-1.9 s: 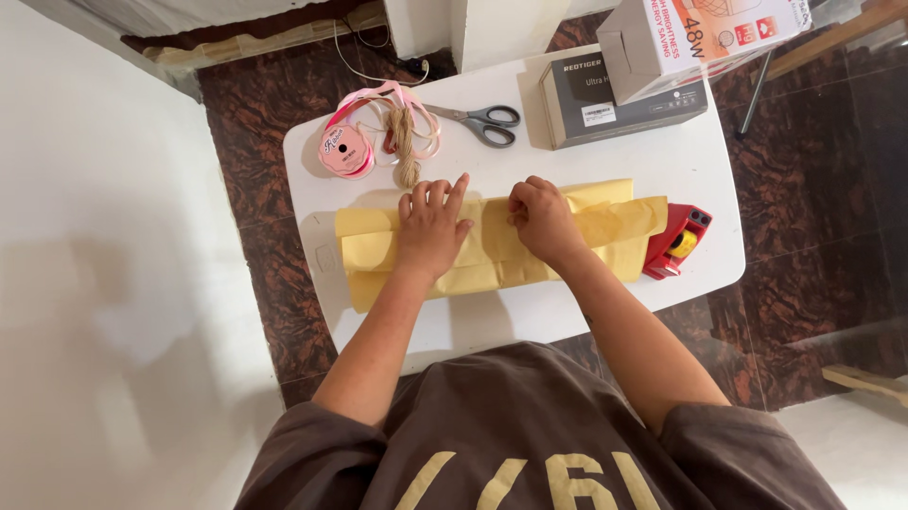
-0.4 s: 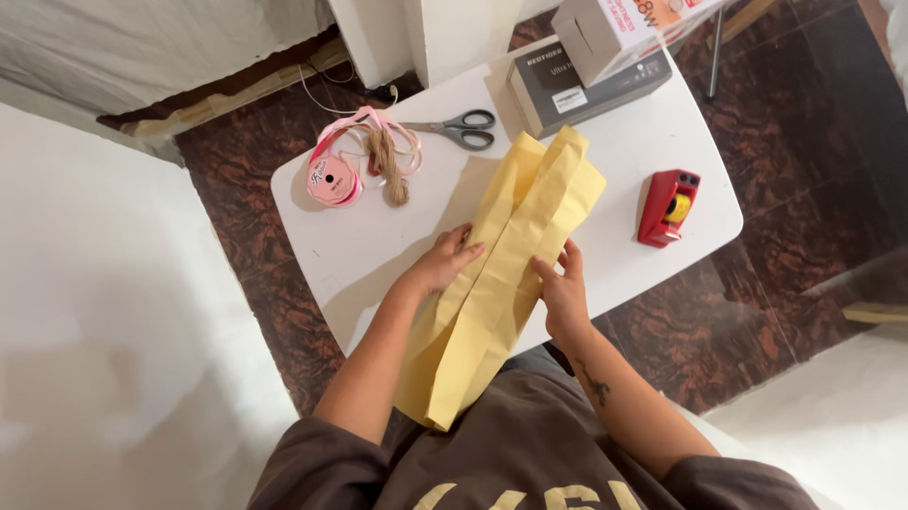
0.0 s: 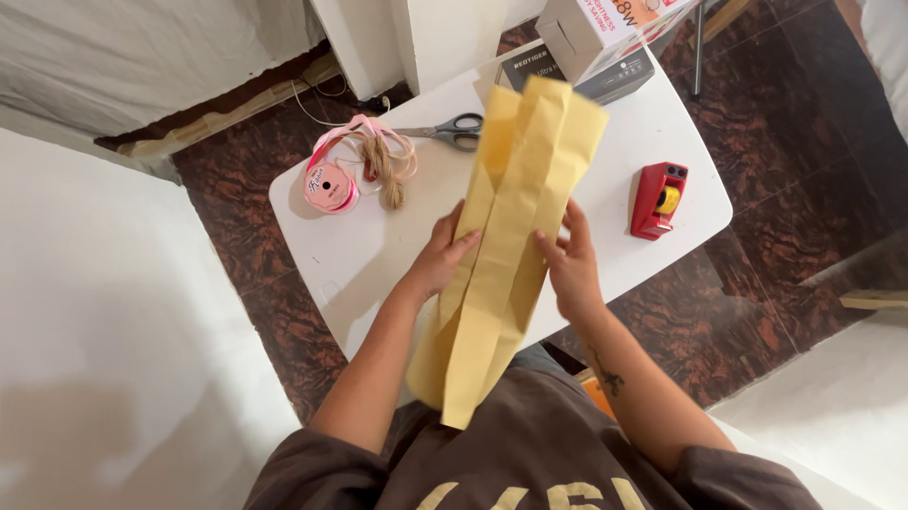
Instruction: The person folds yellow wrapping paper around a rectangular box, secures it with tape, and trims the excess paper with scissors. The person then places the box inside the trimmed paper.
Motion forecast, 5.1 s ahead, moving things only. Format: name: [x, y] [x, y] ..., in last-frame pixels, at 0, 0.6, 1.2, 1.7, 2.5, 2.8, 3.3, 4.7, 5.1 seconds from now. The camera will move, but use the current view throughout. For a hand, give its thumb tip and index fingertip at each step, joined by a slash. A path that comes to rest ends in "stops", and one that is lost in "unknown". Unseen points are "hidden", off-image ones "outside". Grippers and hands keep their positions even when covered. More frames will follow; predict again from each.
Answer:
box wrapped in yellow paper: [506, 248] [513, 177] [527, 216] [527, 180] [520, 240] [530, 242] [528, 220] [533, 205] [537, 207]
left hand: [477, 232]/[463, 201] [481, 249]/[462, 214] [498, 271]/[481, 226] [483, 290]/[389, 175] [456, 320]/[472, 319] [385, 354]/[374, 358] [390, 279]/[395, 269] [441, 323]/[427, 308] [378, 311]/[365, 297]
right hand: [536, 233]/[559, 196] [553, 247]/[578, 184] [544, 274]/[538, 220] [558, 261]/[578, 170] [451, 267]/[430, 259] [485, 257]/[469, 234] [481, 244]/[480, 206] [482, 223]/[486, 184] [486, 226]/[486, 191]

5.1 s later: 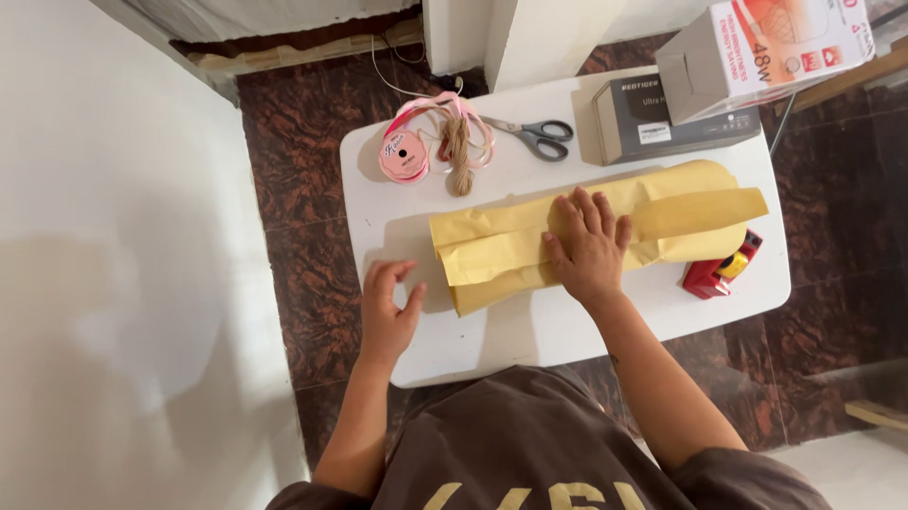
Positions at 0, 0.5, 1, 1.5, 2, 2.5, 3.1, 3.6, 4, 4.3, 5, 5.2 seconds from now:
box wrapped in yellow paper: [590, 232] [578, 238] [577, 244] [583, 207] [580, 200] [580, 204] [579, 203] [575, 199] [573, 198] [578, 197] [566, 199] [566, 205]
gray-handled scissors: [524, 133] [516, 135] [533, 148] [596, 248] [519, 367] [504, 350] [489, 339] [480, 333] [480, 331] [492, 331] [494, 355] [484, 359]
left hand: [425, 284]/[417, 267] [522, 296]/[505, 245] [445, 297]/[394, 269] [472, 287]/[458, 270] [456, 262]/[455, 272] [467, 273]/[467, 285] [471, 276]/[469, 287] [469, 275]/[468, 286] [470, 273]/[468, 289] [470, 274]/[470, 291] [476, 287]/[463, 272] [452, 263]/[445, 262]
right hand: [550, 234]/[561, 200] [548, 150]/[551, 140] [574, 148]/[572, 141] [594, 283]/[599, 267] [525, 369]/[516, 387] [533, 328]/[530, 381] [524, 308]/[549, 360] [513, 313]/[542, 350] [511, 312]/[545, 351] [527, 315]/[553, 354] [509, 366]/[509, 367] [484, 384]/[485, 374]

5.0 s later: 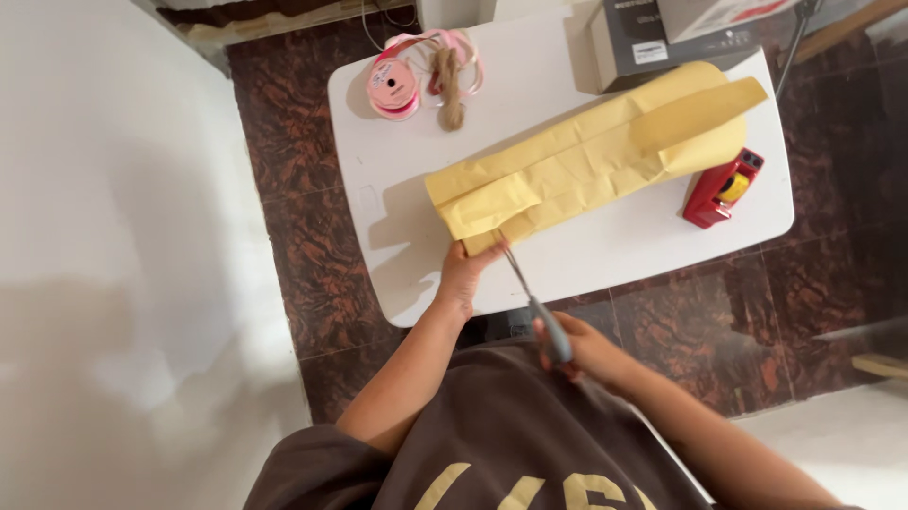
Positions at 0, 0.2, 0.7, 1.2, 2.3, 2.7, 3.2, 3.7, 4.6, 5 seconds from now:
gray-handled scissors: [533, 302] [517, 308] [515, 289] [509, 282] [511, 282] [502, 269] [500, 261] [499, 261] [492, 248] [490, 242]
left hand: [503, 243]/[486, 232] [477, 219]/[467, 222] [473, 228]/[469, 226] [476, 231]/[474, 229] [473, 232]/[472, 231] [475, 235]/[474, 235] [480, 244]/[480, 244] [482, 247]/[482, 247] [462, 215]/[464, 215] [457, 215]/[462, 214]
right hand: [539, 322]/[536, 326] [513, 342]/[511, 334] [515, 316]/[520, 321] [507, 313]/[512, 313] [513, 309]/[522, 316] [507, 292]/[511, 304] [507, 281]/[510, 300] [507, 275]/[515, 301] [497, 255]/[505, 283] [497, 250]/[508, 279]

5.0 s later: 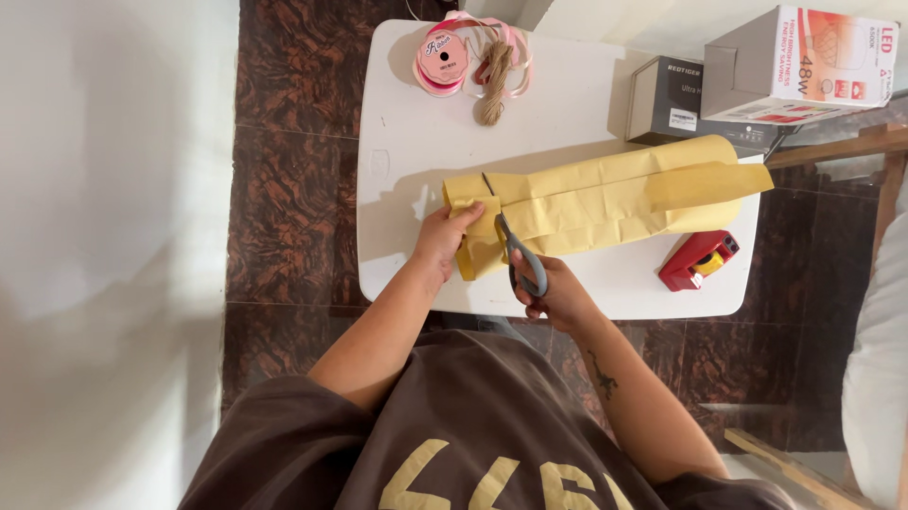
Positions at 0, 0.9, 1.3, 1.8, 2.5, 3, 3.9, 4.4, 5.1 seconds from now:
box wrapped in yellow paper: [596, 200] [597, 205] [593, 204] [597, 206] [590, 227] [591, 228] [592, 222] [599, 207] [593, 209]
gray-handled scissors: [509, 238] [563, 284] [564, 324] [541, 308] [534, 342] [527, 343] [515, 343] [500, 318] [495, 322]
left hand: [480, 204]/[481, 206] [477, 215]/[479, 215] [496, 269]/[496, 267] [494, 293]/[491, 288] [510, 372]/[511, 366] [511, 383]/[517, 374] [513, 383]/[514, 381] [494, 336]/[484, 335] [465, 309]/[468, 312]
right hand: [515, 247]/[514, 279] [580, 293]/[589, 338] [576, 325]/[586, 369] [542, 295]/[577, 343] [531, 338]/[557, 382] [526, 337]/[550, 381] [523, 353]/[512, 377] [510, 336]/[507, 358] [498, 340]/[494, 354]

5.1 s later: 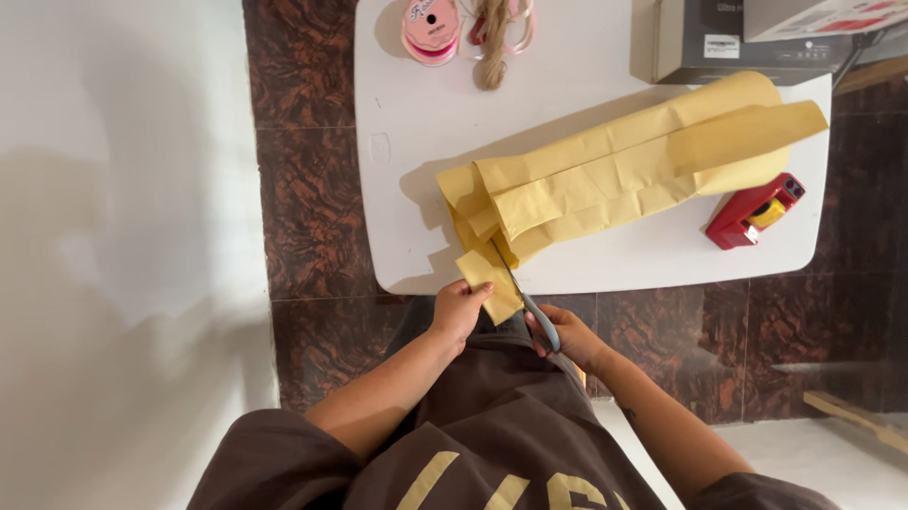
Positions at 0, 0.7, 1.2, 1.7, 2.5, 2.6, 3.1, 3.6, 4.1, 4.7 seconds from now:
box wrapped in yellow paper: [619, 163] [619, 163] [622, 165] [624, 168] [630, 166] [633, 166] [624, 165] [547, 188] [526, 225] [482, 164]
gray-handled scissors: [522, 295] [510, 276] [508, 262] [507, 258] [577, 322] [607, 325] [660, 201] [583, 185] [538, 186] [683, 176]
left hand: [490, 284]/[494, 286] [484, 276]/[489, 281] [488, 282]/[491, 284] [497, 288]/[498, 290] [478, 183]/[473, 155] [493, 157]/[491, 135] [522, 192]/[523, 172] [531, 289]/[522, 281] [579, 317]/[580, 286] [563, 249]/[562, 237]
right hand: [526, 313]/[525, 327] [516, 292]/[510, 307] [511, 276]/[506, 294] [508, 269]/[499, 282] [587, 360]/[590, 360] [610, 365]/[606, 358] [622, 226]/[656, 223] [597, 226]/[623, 203] [570, 212]/[578, 174] [654, 210]/[678, 194]

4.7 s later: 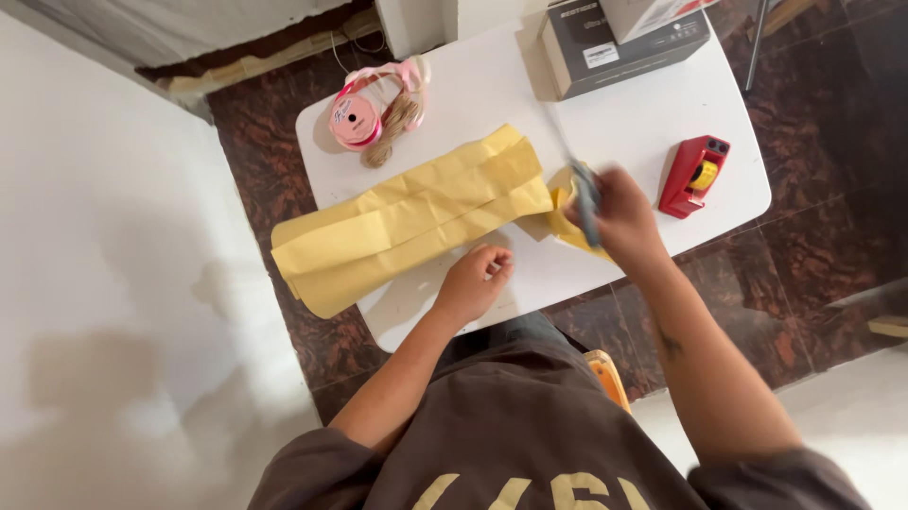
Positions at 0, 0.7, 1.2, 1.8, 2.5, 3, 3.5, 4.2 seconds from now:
box wrapped in yellow paper: [411, 220] [377, 225] [373, 231] [378, 230] [381, 228] [381, 221] stops
gray-handled scissors: [579, 173] [554, 290] [545, 259] [540, 246] [541, 250] [538, 247] [539, 250] [535, 254]
left hand: [510, 269]/[508, 258] [555, 193]/[553, 152] [554, 221]/[554, 193] [554, 230]/[572, 205] [557, 234]/[578, 210] [562, 229]/[578, 209] [561, 225]/[572, 202] [563, 218]/[576, 188]
right hand: [565, 211]/[582, 189] [557, 302]/[550, 330] [545, 257]/[544, 302] [538, 244]/[536, 291] [534, 253]/[541, 293] [531, 251]/[531, 288] [536, 256]/[541, 291] [529, 257]/[531, 292]

